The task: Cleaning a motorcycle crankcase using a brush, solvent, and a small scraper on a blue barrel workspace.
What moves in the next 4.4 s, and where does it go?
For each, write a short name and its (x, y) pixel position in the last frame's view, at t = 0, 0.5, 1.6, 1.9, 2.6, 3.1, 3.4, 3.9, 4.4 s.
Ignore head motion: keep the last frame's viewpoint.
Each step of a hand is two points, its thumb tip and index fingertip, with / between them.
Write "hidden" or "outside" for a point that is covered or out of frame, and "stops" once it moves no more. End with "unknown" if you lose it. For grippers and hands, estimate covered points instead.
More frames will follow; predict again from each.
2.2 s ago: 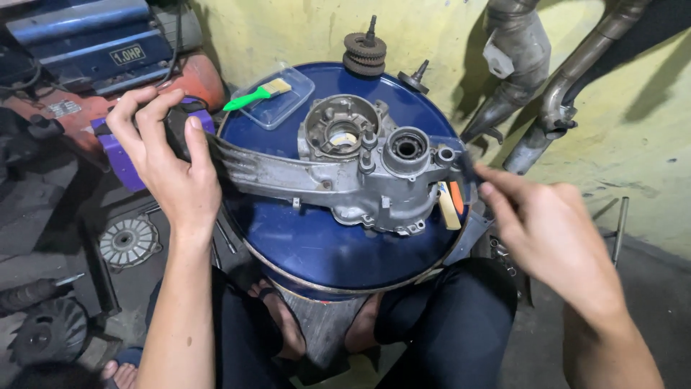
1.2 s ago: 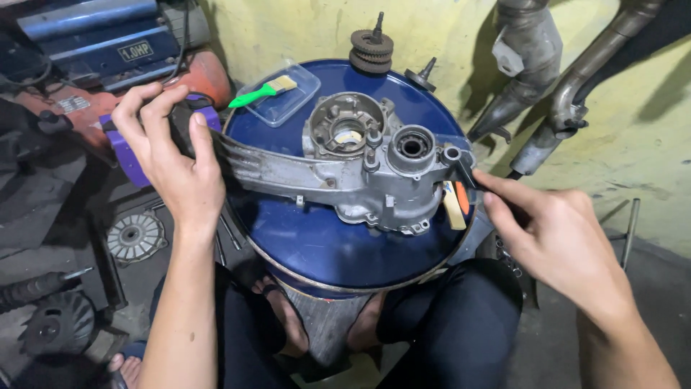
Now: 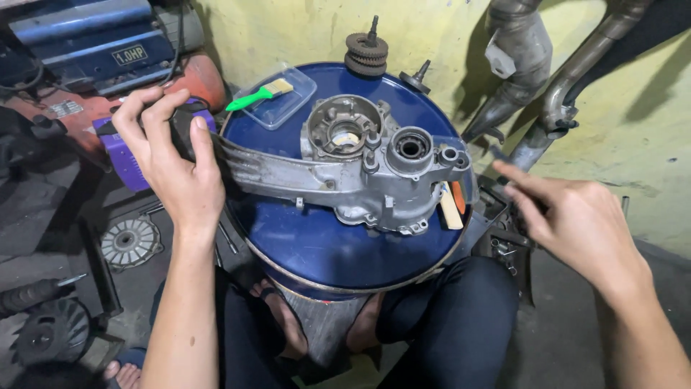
small black scrubbing brush: (501, 164) (470, 163) (464, 165) (467, 177) (461, 176) (460, 177) (463, 163) (458, 186) (464, 160)
right hand: (513, 196)/(500, 162) (482, 181)/(478, 162) (469, 182)/(464, 165) (478, 197)/(467, 178) (469, 194)/(466, 175) (470, 195)/(465, 176) (472, 177)/(466, 161) (470, 204)/(459, 190) (477, 171)/(462, 158)

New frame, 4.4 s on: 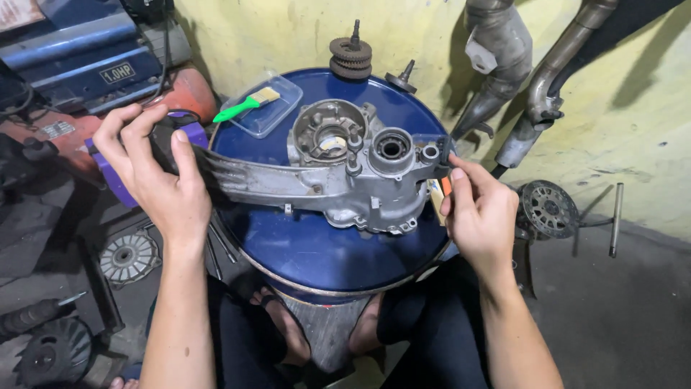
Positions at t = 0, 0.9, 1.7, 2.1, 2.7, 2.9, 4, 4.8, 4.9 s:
small black scrubbing brush: (446, 160) (443, 184) (443, 177) (441, 189) (441, 186) (441, 174) (442, 181) (430, 147) (440, 153)
right hand: (459, 170)/(445, 158) (458, 197)/(445, 184) (455, 192)/(443, 179) (450, 207)/(440, 192) (448, 206)/(439, 188) (452, 186)/(442, 172) (450, 197)/(443, 181) (451, 149)/(431, 148) (458, 153)/(438, 152)

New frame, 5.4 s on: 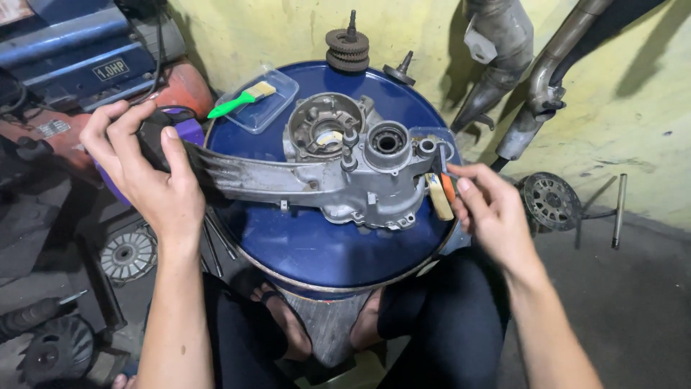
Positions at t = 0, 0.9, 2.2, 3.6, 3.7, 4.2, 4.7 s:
small black scrubbing brush: (444, 169) (435, 177) (416, 187) (412, 205) (412, 206) (418, 205) (416, 210)
right hand: (460, 183)/(446, 174) (443, 194)/(436, 179) (423, 209)/(424, 190) (415, 229)/(416, 209) (416, 230)/(416, 211) stops

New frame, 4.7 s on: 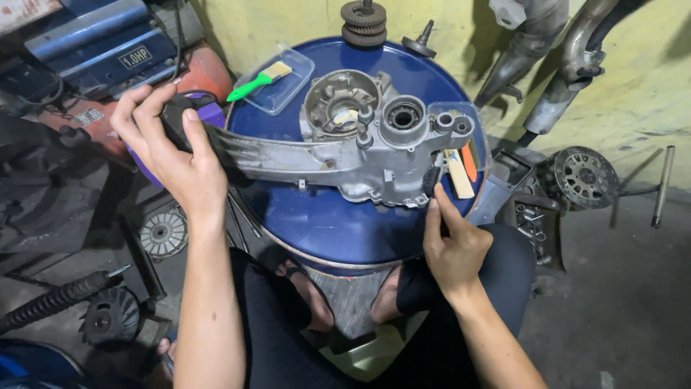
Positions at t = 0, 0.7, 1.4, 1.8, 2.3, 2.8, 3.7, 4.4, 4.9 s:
right hand: (435, 205)/(439, 188) (437, 199)/(442, 185) (442, 191)/(446, 177) (434, 210)/(439, 194) (434, 203)/(438, 188) (440, 192)/(441, 177) (439, 194)/(442, 180) (438, 197)/(443, 183) (434, 201)/(438, 188)

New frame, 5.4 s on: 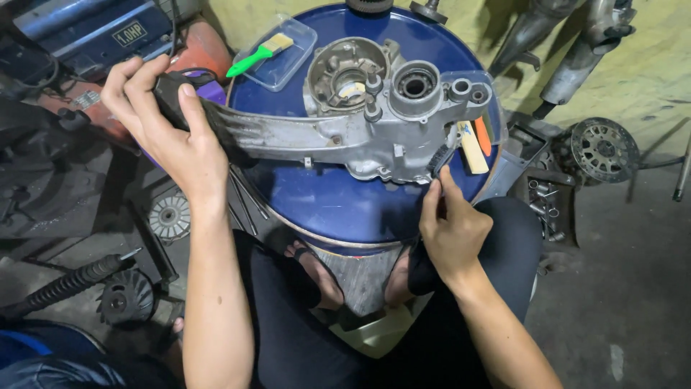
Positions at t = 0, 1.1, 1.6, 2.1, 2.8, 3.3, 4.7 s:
small black scrubbing brush: (438, 168) (437, 138) (438, 142) (434, 150) (439, 141) (433, 162) (412, 178)
right hand: (437, 186)/(445, 172) (440, 152)/(447, 138) (443, 154)/(448, 143) (440, 164)/(442, 151) (438, 151)/(450, 138) (432, 183)/(443, 162) (419, 192)/(422, 174)

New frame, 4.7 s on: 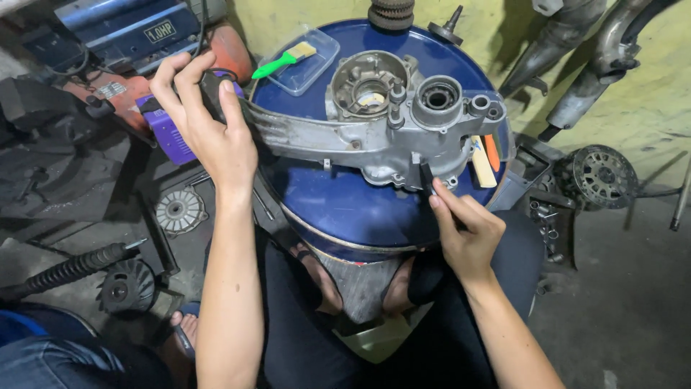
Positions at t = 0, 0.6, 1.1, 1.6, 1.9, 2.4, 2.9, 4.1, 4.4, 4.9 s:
gray metal motorcycle crankcase: (377, 134) (377, 133) (378, 132) (384, 132) stops
small black scrubbing brush: (429, 184) (425, 171) (427, 173) (430, 184) (430, 178) (436, 188) (465, 154) (452, 155) (429, 158) (452, 154)
left hand: (219, 79)/(216, 60) (220, 80)/(215, 61) (224, 80)/(218, 59) (231, 81)/(220, 57) (232, 81)/(221, 58) (233, 79)/(221, 56) (233, 79)/(221, 58) (240, 74)/(227, 55) (241, 75)/(226, 54) (234, 74)/(223, 56)
right hand: (434, 197)/(439, 181) (431, 185)/(434, 170) (433, 188)/(434, 174) (437, 200)/(440, 186) (438, 191)/(437, 177) (443, 201)/(446, 188) (469, 171)/(478, 157) (460, 159)/(455, 178) (436, 163)/(438, 188) (459, 159)/(455, 181)

